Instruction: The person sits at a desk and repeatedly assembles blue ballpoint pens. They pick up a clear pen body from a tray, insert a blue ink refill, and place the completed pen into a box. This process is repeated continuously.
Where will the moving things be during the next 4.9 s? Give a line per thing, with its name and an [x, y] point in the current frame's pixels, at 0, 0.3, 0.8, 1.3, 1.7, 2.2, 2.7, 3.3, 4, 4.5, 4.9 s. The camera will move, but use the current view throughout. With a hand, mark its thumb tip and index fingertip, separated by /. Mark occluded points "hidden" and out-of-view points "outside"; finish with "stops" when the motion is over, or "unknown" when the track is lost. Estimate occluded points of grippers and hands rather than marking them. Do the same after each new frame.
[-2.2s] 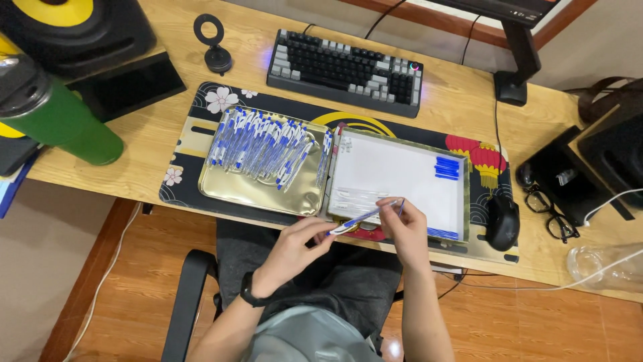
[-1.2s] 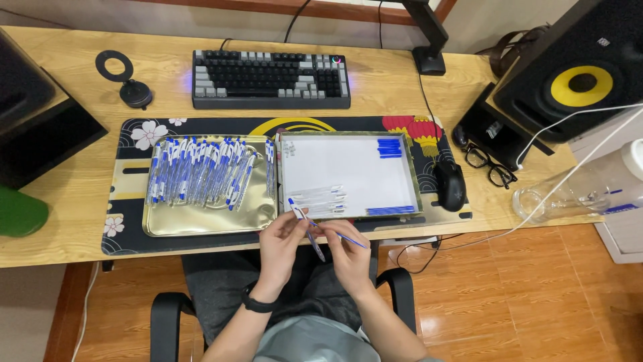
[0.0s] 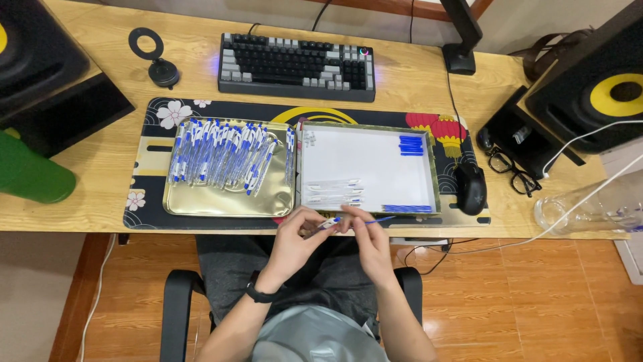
thin blue ink refill: [375, 220] [359, 223] [395, 226] [401, 166] [415, 157] [415, 143] [416, 140] [411, 137] [412, 170] [398, 195] [386, 217]
clear pen with white clip: [325, 225] [325, 228] [341, 231] [324, 222] [315, 221] [313, 218] [317, 219] [316, 218] [320, 220] [325, 223] [334, 210]
blue pen clicker: [338, 219] [341, 221] [355, 223] [385, 186] [403, 164] [421, 142] [419, 138] [415, 138] stops
left hand: [332, 230]/[326, 221] [332, 230]/[326, 223] [342, 236]/[345, 229] [323, 224]/[328, 216] [318, 220]/[326, 214] [317, 217]/[325, 212] [321, 217]/[328, 215] [318, 216]/[326, 215] [323, 218]/[328, 210] [314, 219]/[310, 199] [314, 217]/[316, 206]
right hand: [358, 217]/[340, 208] [337, 225]/[334, 214] [360, 216]/[356, 214] [406, 173]/[409, 166] [425, 160]/[421, 154] [423, 145]/[419, 141] [425, 146]/[422, 142] [414, 142]/[413, 139] [393, 166]/[390, 165] [340, 241]/[332, 232] [344, 211]/[346, 198]

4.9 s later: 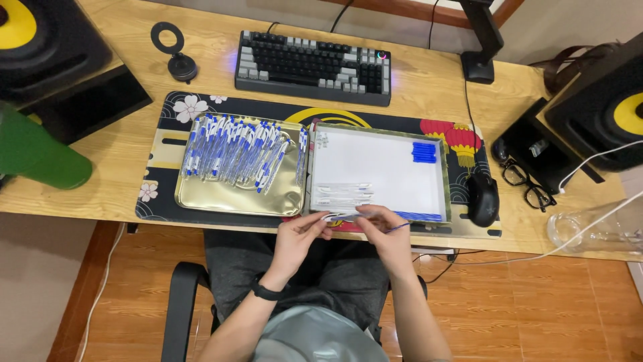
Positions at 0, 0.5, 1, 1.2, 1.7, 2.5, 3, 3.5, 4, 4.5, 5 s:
thin blue ink refill: [397, 227] [455, 180] [352, 188] [353, 188] [361, 178] [339, 154] [376, 202] [404, 193] [413, 203] hidden hidden
clear pen with white clip: [344, 216] [415, 154] [337, 194] [336, 195] hidden hidden hidden [348, 190] stops
thin blue ink refill: [332, 218] [338, 210] [303, 199] [306, 200] [322, 200] [300, 194] [348, 199] [397, 201] [412, 211] [419, 213] [419, 213]
left hand: [324, 222]/[327, 211] [327, 224]/[331, 216] [298, 217]/[303, 209] [303, 217]/[307, 210] [315, 219]/[318, 211] [298, 215]/[304, 208] [338, 228]/[340, 209] [319, 236]/[318, 225] [286, 216]/[283, 206] [245, 214]/[246, 208] [152, 203]/[168, 178]
right hand: [355, 219]/[358, 206] [397, 158]/[394, 149] [348, 197]/[347, 191] [347, 201]/[346, 195] [330, 184]/[323, 178] [317, 161]/[312, 163] [341, 205]/[337, 201] [406, 208]/[405, 205] [419, 220]/[418, 216] [474, 196]/[463, 197] [473, 260]/[462, 254]

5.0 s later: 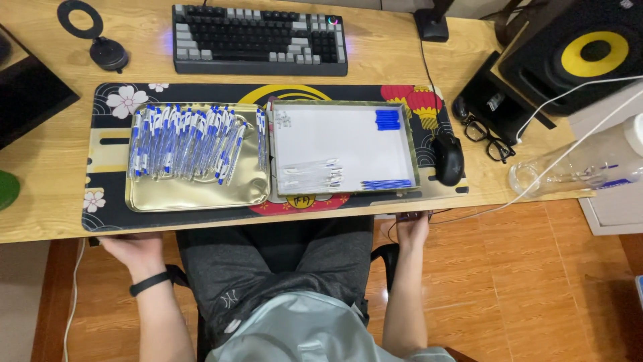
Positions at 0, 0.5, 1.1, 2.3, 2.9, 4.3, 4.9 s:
thin blue ink refill: hidden hidden hidden [418, 220] [326, 269] [377, 246] [377, 240]
left hand: [92, 214]/[108, 184] [76, 218]/[92, 194] [93, 255]/[107, 234] [97, 238]/[117, 221] [251, 216]/[253, 216] [329, 249]/[331, 229] [326, 251]/[330, 240]
right hand: [443, 220]/[432, 216] [433, 217]/[425, 213] [438, 236]/[434, 232] [425, 207]/[428, 201] [319, 279]/[322, 289] [363, 241]/[344, 246] [361, 235]/[344, 251]

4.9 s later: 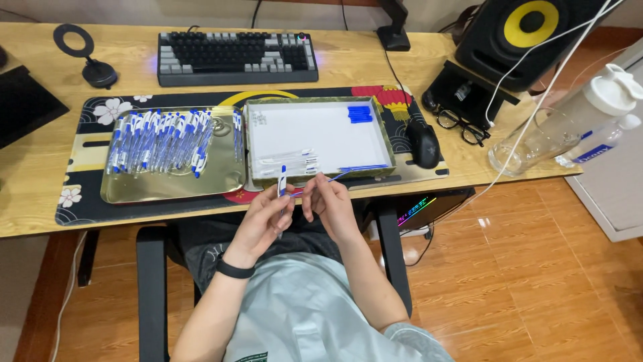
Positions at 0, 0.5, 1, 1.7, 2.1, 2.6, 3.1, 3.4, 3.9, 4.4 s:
thin blue ink refill: [336, 178] [322, 192] [310, 199] [304, 204] [317, 189] [329, 176] [338, 179] [339, 150] [346, 100] [345, 110]
blue pen clicker: [283, 169] [269, 159] [273, 164] [263, 164] [281, 179] [298, 181] [304, 184] [310, 152] [355, 104] [354, 109]
left hand: [288, 197]/[293, 188] [273, 183]/[279, 175] [284, 190]/[282, 178] [274, 186]/[274, 178] [290, 196]/[283, 184] [295, 201]/[286, 189] [293, 201]/[289, 191] [298, 198]/[293, 187] stops
right hand: [319, 174]/[304, 192] [303, 186]/[293, 180] [289, 192]/[283, 185] [285, 192]/[279, 185] [299, 187]/[288, 187] [314, 184]/[302, 178] [309, 183]/[307, 178] [309, 149]/[306, 142] [351, 106]/[358, 101] [358, 108]/[365, 112]

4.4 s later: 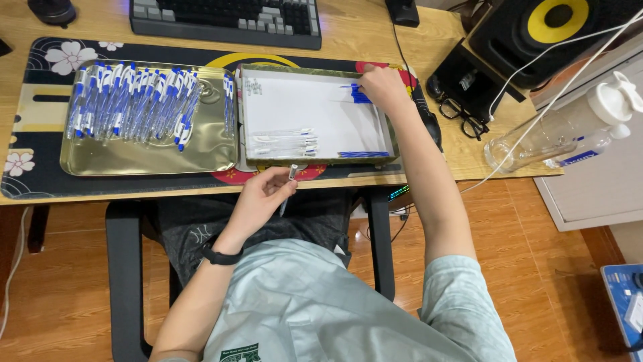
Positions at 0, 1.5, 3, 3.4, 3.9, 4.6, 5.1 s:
thin blue ink refill: [349, 86] [344, 170] [283, 124] [302, 127] [278, 69] [313, 131] [358, 123]
clear pen with white clip: [288, 188] [309, 163] [283, 138] stops
thin blue ink refill: hidden [278, 185] [270, 157] [268, 158] [270, 145] [292, 141] [359, 136]
left hand: [295, 186]/[295, 175] [287, 179]/[289, 165] [273, 170]/[281, 162] [272, 169]/[279, 161] [276, 168]/[283, 162] [272, 167]/[280, 156] [275, 169]/[286, 161]
right hand: [362, 86]/[370, 91] [310, 168]/[308, 160] [280, 137]/[278, 135] [268, 141]/[262, 138] [272, 92]/[282, 101] [283, 146]/[271, 135] [357, 140]/[357, 138]

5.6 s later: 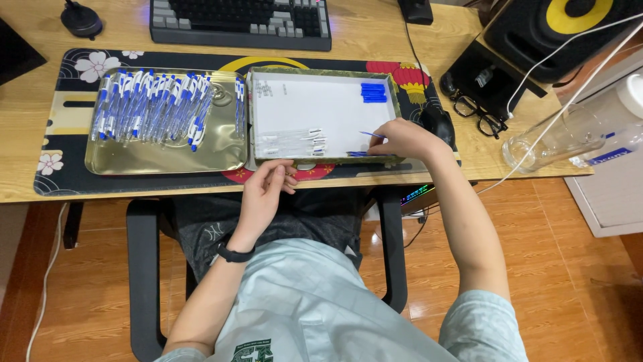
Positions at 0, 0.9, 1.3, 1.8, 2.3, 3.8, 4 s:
thin blue ink refill: [371, 134] [376, 116] [375, 123] [372, 150] [368, 160] [314, 185] [311, 191]
clear pen with white clip: hidden hidden hidden [215, 99] [336, 172] [277, 170] [279, 172]
left hand: [280, 168]/[291, 161] [222, 128]/[223, 126] [239, 134]/[239, 129] [210, 131]/[215, 120] [308, 196]/[317, 178] [273, 165]/[278, 156] [276, 164]/[275, 154]
right hand: [369, 155]/[370, 152] [370, 127]/[368, 128] [361, 135]/[351, 149] [361, 161]/[346, 161] [342, 161]/[335, 155] [295, 178]/[288, 172] [291, 179]/[285, 172]

